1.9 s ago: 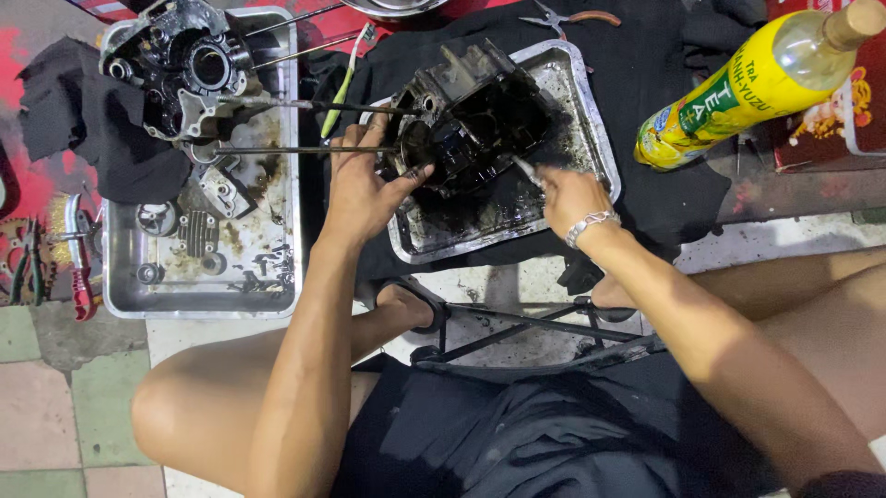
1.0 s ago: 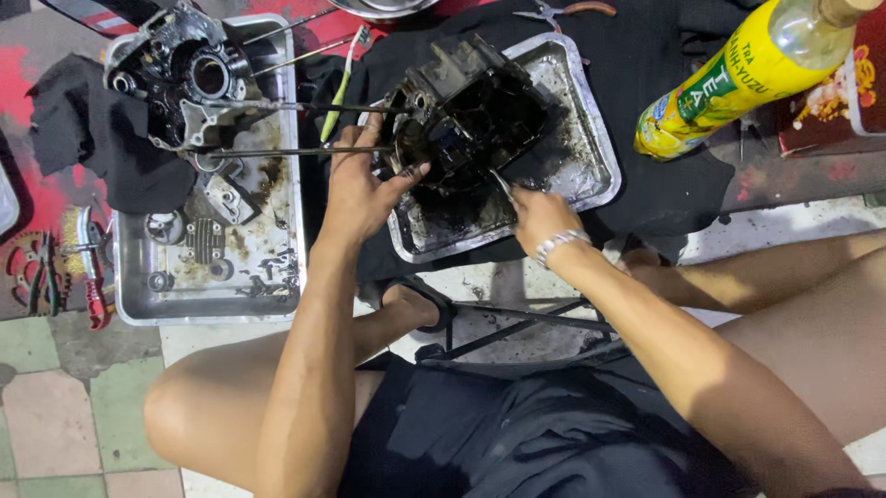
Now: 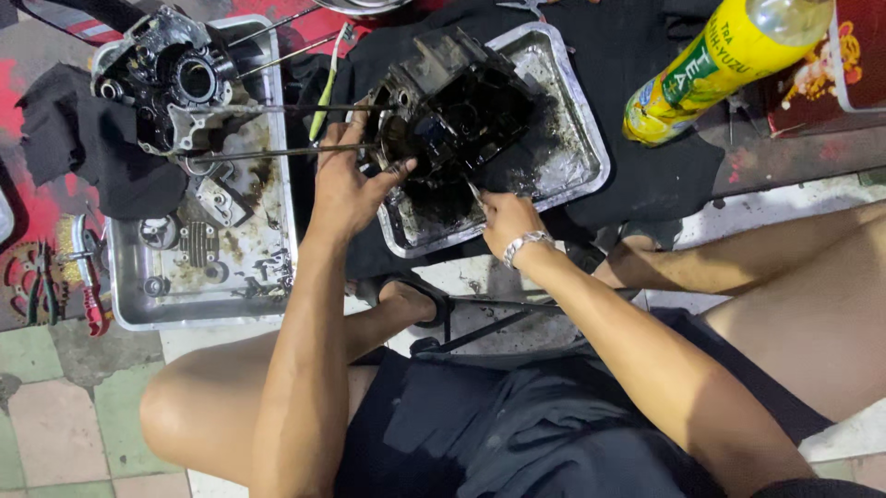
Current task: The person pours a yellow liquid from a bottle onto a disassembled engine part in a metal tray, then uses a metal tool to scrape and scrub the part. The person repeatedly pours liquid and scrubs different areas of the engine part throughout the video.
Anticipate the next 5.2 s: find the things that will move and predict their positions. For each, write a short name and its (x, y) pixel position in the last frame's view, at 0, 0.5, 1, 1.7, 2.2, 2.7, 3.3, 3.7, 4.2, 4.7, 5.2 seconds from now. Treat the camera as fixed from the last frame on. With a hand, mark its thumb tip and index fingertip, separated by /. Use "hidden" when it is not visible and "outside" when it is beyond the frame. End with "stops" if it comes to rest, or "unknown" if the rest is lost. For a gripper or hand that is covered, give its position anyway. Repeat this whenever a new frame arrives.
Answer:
oily black engine crankcase half with long studs: (450, 107) (449, 109) (450, 105) (451, 105) (446, 101) (406, 146) (420, 151) (416, 157) (420, 154) (418, 154) (425, 150)
slim metal scraping tool: (478, 196) (478, 204) (516, 155) (523, 146) (538, 129) (497, 195) (482, 217) (502, 195) (488, 205) (492, 207) (488, 217)
left hand: (411, 172)/(360, 106) (409, 169)/(358, 103) (413, 171)/(361, 97) (411, 168)/(361, 93) (407, 165)/(357, 91) (386, 132)/(339, 83) (414, 155)/(354, 112) (413, 155)/(354, 110) (418, 154)/(360, 109) (418, 156)/(362, 100) (425, 156)/(362, 91)
right hand: (491, 215)/(481, 201) (493, 209)/(483, 198) (536, 174)/(523, 155) (559, 177)/(539, 145) (564, 153)/(553, 134) (520, 208)/(509, 189) (503, 223)/(494, 210) (522, 203)/(502, 186) (520, 209)/(500, 196) (508, 214)/(504, 207) (513, 228)/(507, 219)

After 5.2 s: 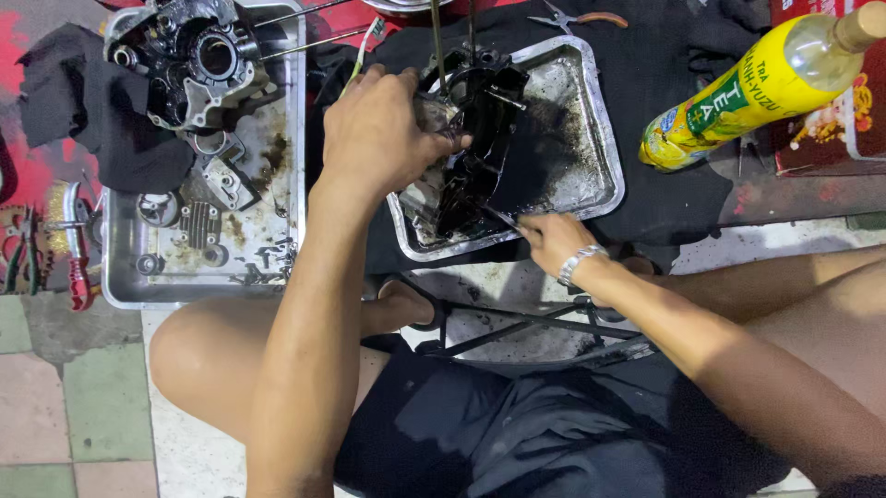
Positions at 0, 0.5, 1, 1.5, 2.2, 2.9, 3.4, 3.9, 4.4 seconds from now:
slim metal scraping tool: (504, 219) (509, 224) (508, 219) (507, 231) (504, 238) (497, 231) (503, 239) (488, 238) (487, 227)
right hand: (527, 231)/(521, 222) (522, 228)/(515, 223) (527, 228)/(519, 221) (522, 238)/(514, 227) (521, 249)/(514, 233) (525, 255)/(508, 223) (521, 246)/(513, 232) (501, 249)/(497, 240) (501, 237)/(506, 233)

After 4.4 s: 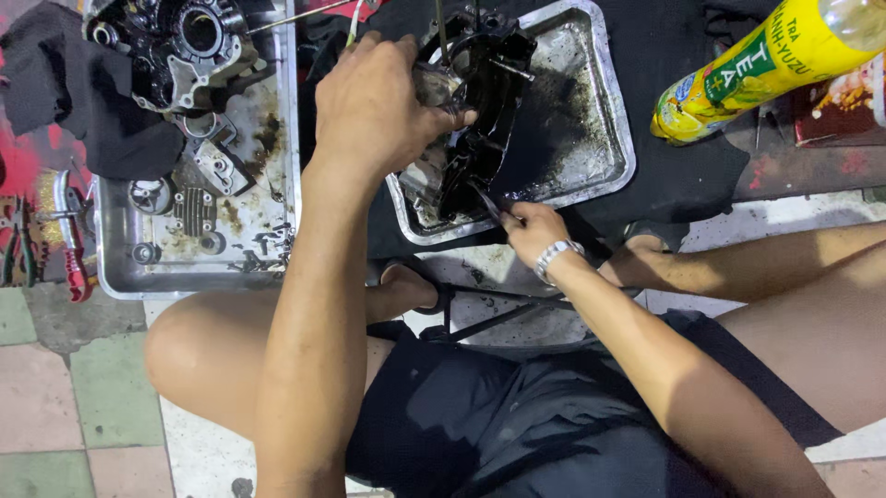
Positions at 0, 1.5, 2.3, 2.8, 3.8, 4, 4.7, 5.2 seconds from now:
slim metal scraping tool: (490, 206) (518, 171) (516, 196) (516, 195) (500, 208) (504, 218) (489, 213) (487, 219)
right hand: (505, 215)/(511, 211) (531, 180)/(547, 165) (530, 197)/(554, 183) (544, 206)/(556, 185) (511, 216)/(533, 213) (519, 225)/(538, 220) (506, 228)/(525, 227) (496, 221)/(509, 229)

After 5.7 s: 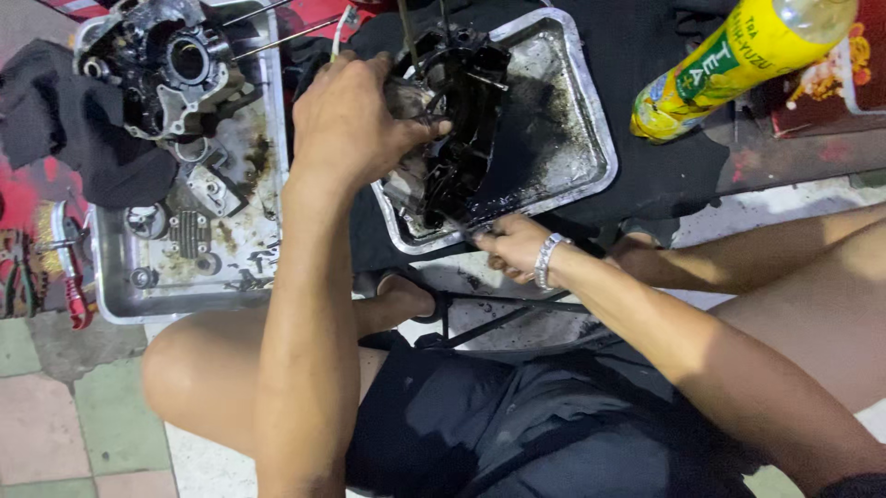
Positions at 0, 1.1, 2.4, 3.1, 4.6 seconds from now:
oily black engine crankcase half with long studs: (444, 127) (451, 130) (413, 138) (455, 141) (441, 92)
slim metal scraping tool: (465, 231) (463, 238) (523, 139) (572, 135) (518, 136)
left hand: (443, 133)/(388, 73) (444, 134)/(384, 63) (332, 148)/(331, 153) (373, 161)/(382, 167) (468, 15)/outside
right hand: (478, 237)/(488, 249) (472, 245)/(490, 256) (533, 165)/(529, 171) (570, 146)/(564, 152) (535, 161)/(535, 150)

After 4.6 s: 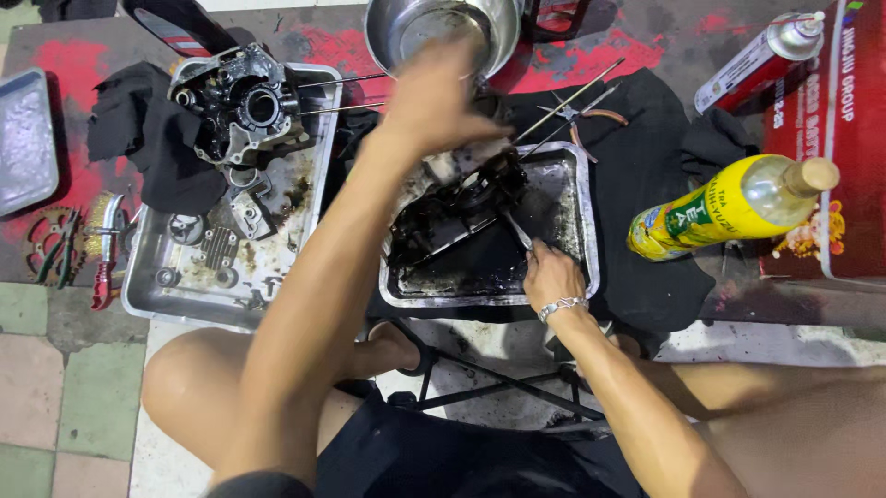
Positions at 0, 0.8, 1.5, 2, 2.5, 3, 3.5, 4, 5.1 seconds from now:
slim metal scraping tool: (519, 231) (513, 215) (508, 222) (504, 220) (512, 229) (518, 216) (511, 229) (517, 235) (498, 231)
left hand: (489, 136)/(470, 59) (448, 198)/(439, 161) (440, 195)/(431, 151) (440, 197)/(433, 153) (439, 196)/(434, 152) (443, 197)/(435, 155) (441, 199)/(436, 156) (443, 198)/(436, 158) (448, 201)/(439, 165)
right hand: (529, 255)/(532, 245) (539, 245)/(523, 214) (528, 256)/(519, 222) (524, 248)/(515, 219) (531, 257)/(526, 232) (530, 238)/(529, 219) (520, 246)/(521, 231) (528, 256)/(526, 236) (505, 254)/(507, 236)

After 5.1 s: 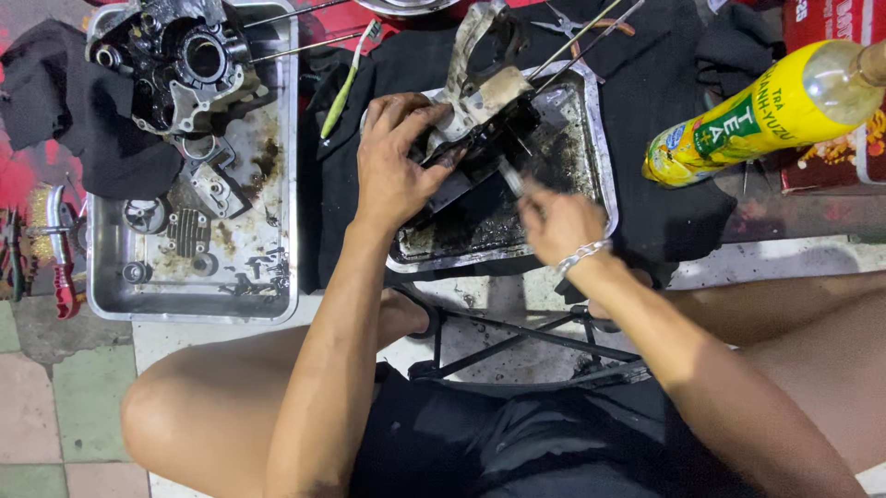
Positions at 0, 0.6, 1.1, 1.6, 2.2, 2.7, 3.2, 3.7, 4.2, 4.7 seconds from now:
slim metal scraping tool: (512, 180) (500, 194) (550, 175) (529, 149) (521, 128) (544, 128) (532, 127) (535, 153) (539, 137) (526, 159)
left hand: (460, 154)/(445, 111) (459, 157)/(446, 115) (456, 152)/(442, 107) (457, 144)/(440, 102) (456, 134)/(434, 98) stops
right hand: (523, 206)/(523, 184) (506, 208)/(507, 188) (554, 196)/(556, 167) (517, 160)/(536, 139) (519, 165)/(523, 129) (562, 151)/(555, 128) (559, 154)/(541, 130) (551, 169)/(544, 151) (556, 160)/(548, 143) (538, 171)/(536, 155)

